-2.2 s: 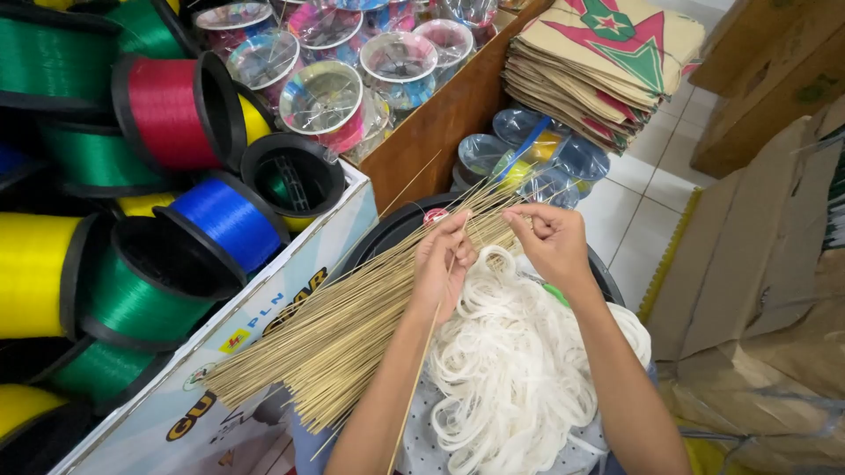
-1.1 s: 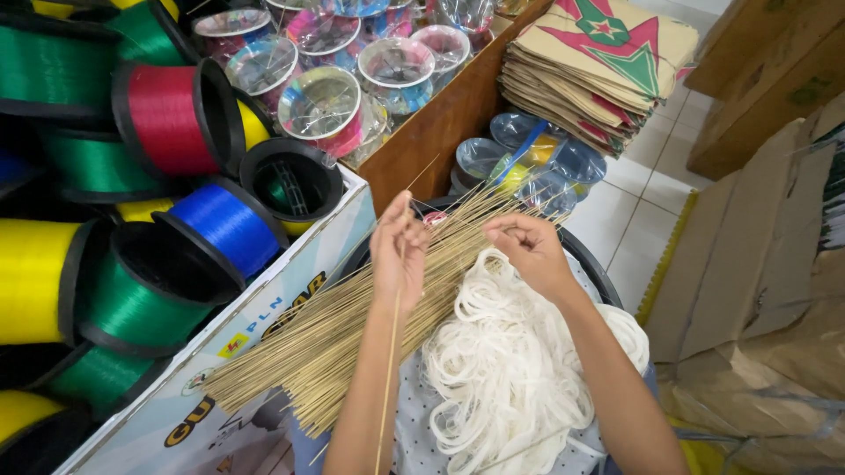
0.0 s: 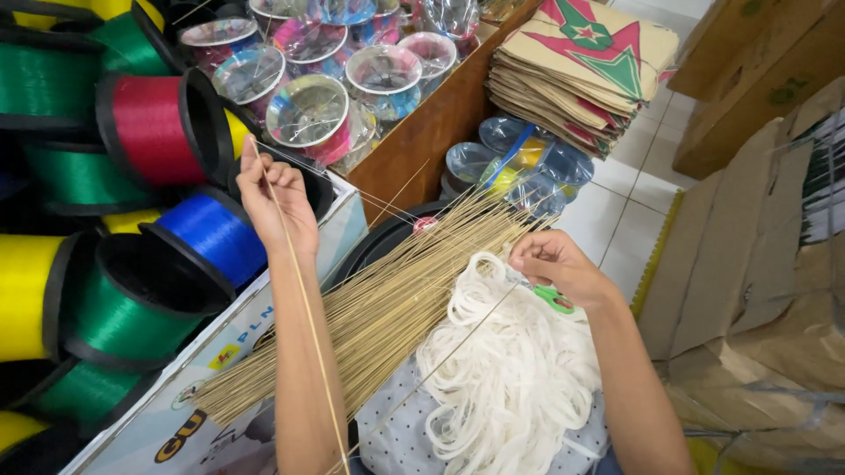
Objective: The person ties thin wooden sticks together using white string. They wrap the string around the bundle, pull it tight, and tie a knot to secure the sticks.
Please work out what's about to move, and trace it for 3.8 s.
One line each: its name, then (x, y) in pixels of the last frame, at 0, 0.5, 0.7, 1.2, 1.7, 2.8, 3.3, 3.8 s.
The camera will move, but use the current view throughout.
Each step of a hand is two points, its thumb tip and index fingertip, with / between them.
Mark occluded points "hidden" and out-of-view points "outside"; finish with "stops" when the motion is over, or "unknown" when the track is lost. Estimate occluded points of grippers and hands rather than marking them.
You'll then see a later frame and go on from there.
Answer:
thin bamboo stick: (306, 306) (304, 302) (306, 301) (303, 301) (303, 301) (429, 313) (433, 308) (434, 299)
thin bamboo stick: (429, 375) (429, 373) (431, 372) (431, 373) (432, 373) (501, 320) (501, 319) (497, 314)
thin white string: (380, 206) (382, 204) (385, 205) (383, 206) (384, 205) (459, 190) (469, 188) (467, 168)
left hand: (260, 161)/(247, 136) (257, 160)/(244, 135) (259, 161)/(245, 136) (256, 161)/(241, 136) (257, 162)/(242, 138) (465, 362)/(459, 352) (469, 379)/(473, 356) (476, 364)/(484, 344)
right hand: (511, 268)/(509, 265) (524, 270)/(522, 268) (521, 277)/(519, 273) (523, 281)/(519, 274) (523, 278)/(521, 273) (577, 210)/(574, 213) (582, 208)/(578, 211) (588, 205)/(590, 214)

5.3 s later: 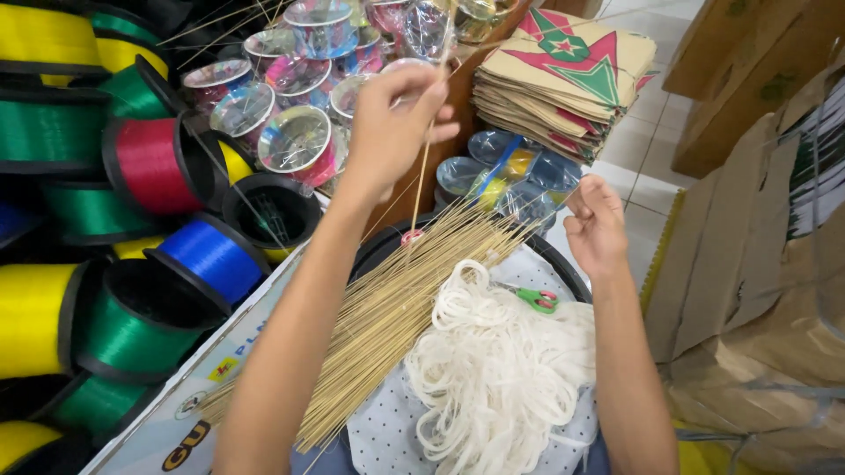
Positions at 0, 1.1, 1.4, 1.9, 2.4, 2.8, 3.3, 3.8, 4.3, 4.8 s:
thin bamboo stick: (429, 132) (464, 324) (469, 324) (458, 334) (476, 324) (475, 323) (467, 298) (460, 326) (443, 332) (416, 261)
thin bamboo stick: (508, 112) (435, 236) (453, 231) (456, 230) (457, 230) (453, 228) (455, 235) (455, 235) (459, 248) (457, 249)
thin white string: (528, 152) (467, 219) (464, 224) (459, 222) (463, 227) (463, 228) (467, 225) (466, 213) (516, 222) (519, 213)
left hand: (442, 86)/(454, 89) (449, 241)/(436, 220) (454, 249)/(443, 225) (443, 237)/(443, 235) (443, 244)/(446, 239) (445, 246)/(445, 241) (435, 245)/(437, 244) (433, 230)/(439, 216) (539, 193)/(556, 190) (550, 172)/(566, 159)
right hand: (585, 183)/(587, 196) (506, 208)/(499, 220) (496, 210)/(483, 210) (493, 213)/(486, 216) (504, 224)/(499, 228) (505, 228)/(499, 231) (512, 214)/(508, 221) (503, 219)/(500, 225) (486, 240)/(485, 243) (481, 250)/(483, 254)

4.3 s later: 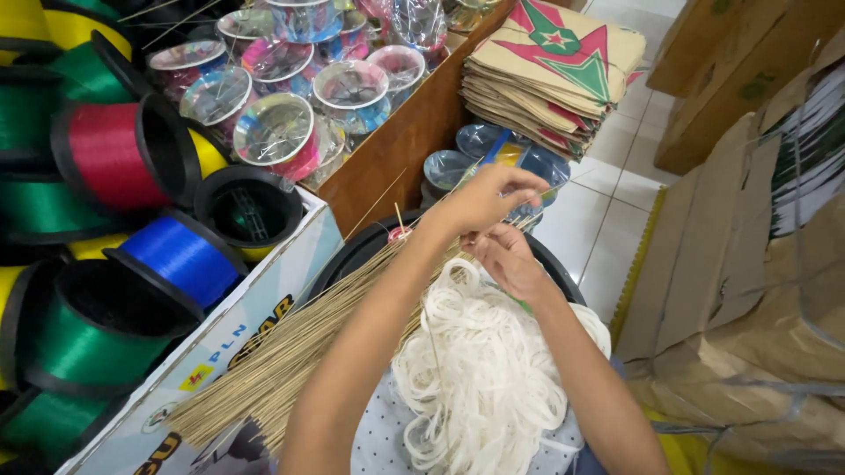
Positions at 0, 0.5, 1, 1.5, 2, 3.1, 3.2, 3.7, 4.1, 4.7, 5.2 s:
thin bamboo stick: (432, 336) (404, 263) (401, 342) (372, 309) (366, 320) (374, 320) (375, 321) stops
thin bamboo stick: (449, 248) (447, 251) (431, 236) (415, 227) (402, 227) stops
thin white string: (508, 222) (513, 213) (514, 205) (520, 229) (523, 233) (519, 233) (520, 234) (521, 233) stops
left hand: (533, 192)/(551, 189) (545, 170)/(563, 157) (504, 173)/(535, 163) (510, 217)/(528, 219) (501, 234)/(513, 235) (510, 234)/(515, 238) (510, 235)/(515, 238) (514, 232)/(516, 233) stops
right hand: (477, 240)/(475, 244) (473, 252)/(474, 255) (508, 244)/(509, 245) (512, 245)/(512, 245) (527, 237)/(528, 239) (523, 233)/(521, 235) (523, 233)/(520, 234) (521, 235)/(520, 235) (515, 237)/(515, 233) (528, 226)/(525, 226) (521, 231)/(520, 228)

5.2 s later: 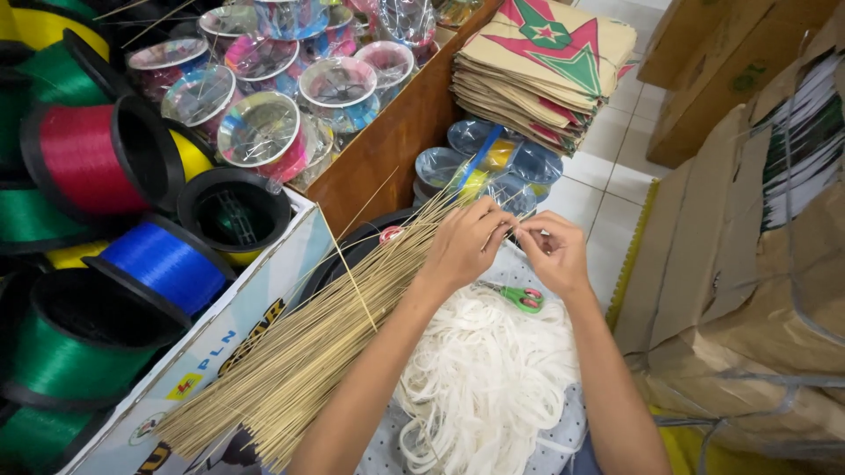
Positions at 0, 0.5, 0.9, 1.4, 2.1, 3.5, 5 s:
left hand: (509, 225)/(510, 226) (509, 229)/(510, 230) (511, 226)/(513, 224) (509, 216)/(512, 215) (511, 216)/(514, 214) (513, 216)/(515, 216) (511, 210)/(515, 207)
right hand: (515, 230)/(514, 227) (525, 221)/(522, 219) (517, 227)/(514, 226) (514, 243)/(515, 239) (519, 224)/(530, 217) (516, 223)/(524, 214) (527, 225)/(519, 214)

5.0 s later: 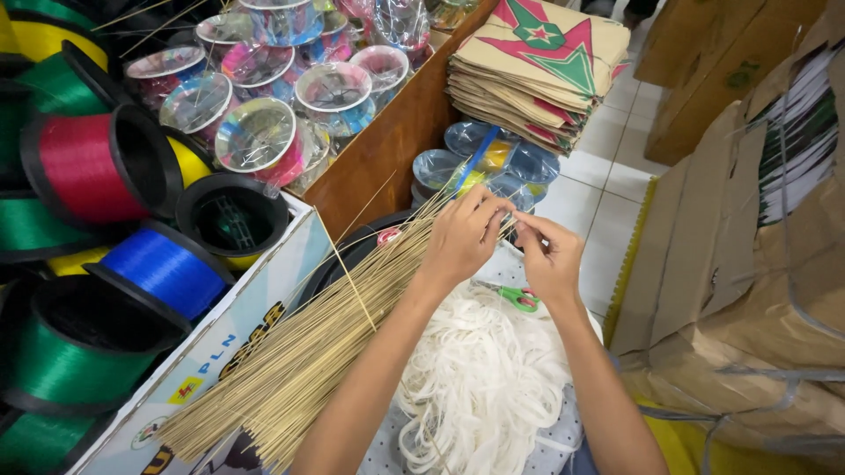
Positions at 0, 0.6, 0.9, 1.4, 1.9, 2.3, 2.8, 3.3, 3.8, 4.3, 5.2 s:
right hand: (521, 224)/(512, 214) (521, 229)/(511, 219) (524, 236)/(510, 219) (528, 238)/(510, 223) (523, 232)/(514, 221) (550, 219)/(542, 225) (526, 219)/(533, 208) (516, 222)/(528, 208) (511, 228)/(522, 211) (512, 221)/(515, 209) (519, 228)/(509, 216)

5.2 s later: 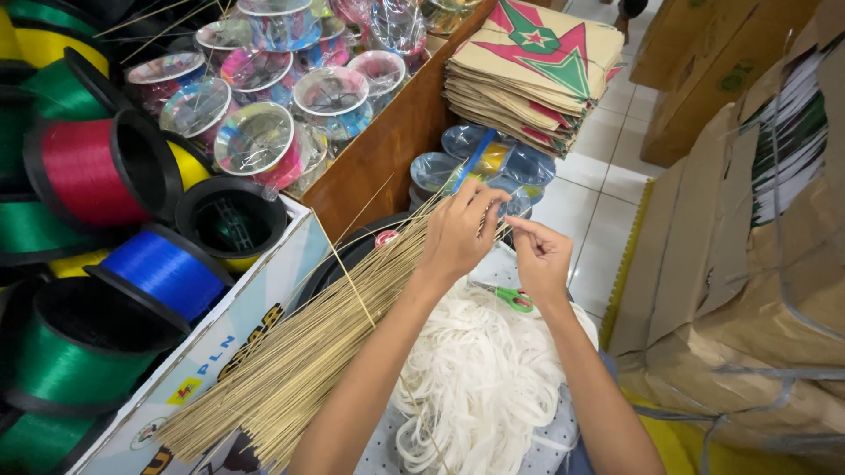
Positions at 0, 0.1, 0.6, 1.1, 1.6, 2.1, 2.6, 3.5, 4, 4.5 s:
right hand: (514, 230)/(504, 218) (515, 231)/(505, 218) (516, 233)/(504, 225) (527, 225)/(518, 219) (525, 229)/(517, 234) (521, 220)/(525, 210) (509, 227)/(520, 213) stops

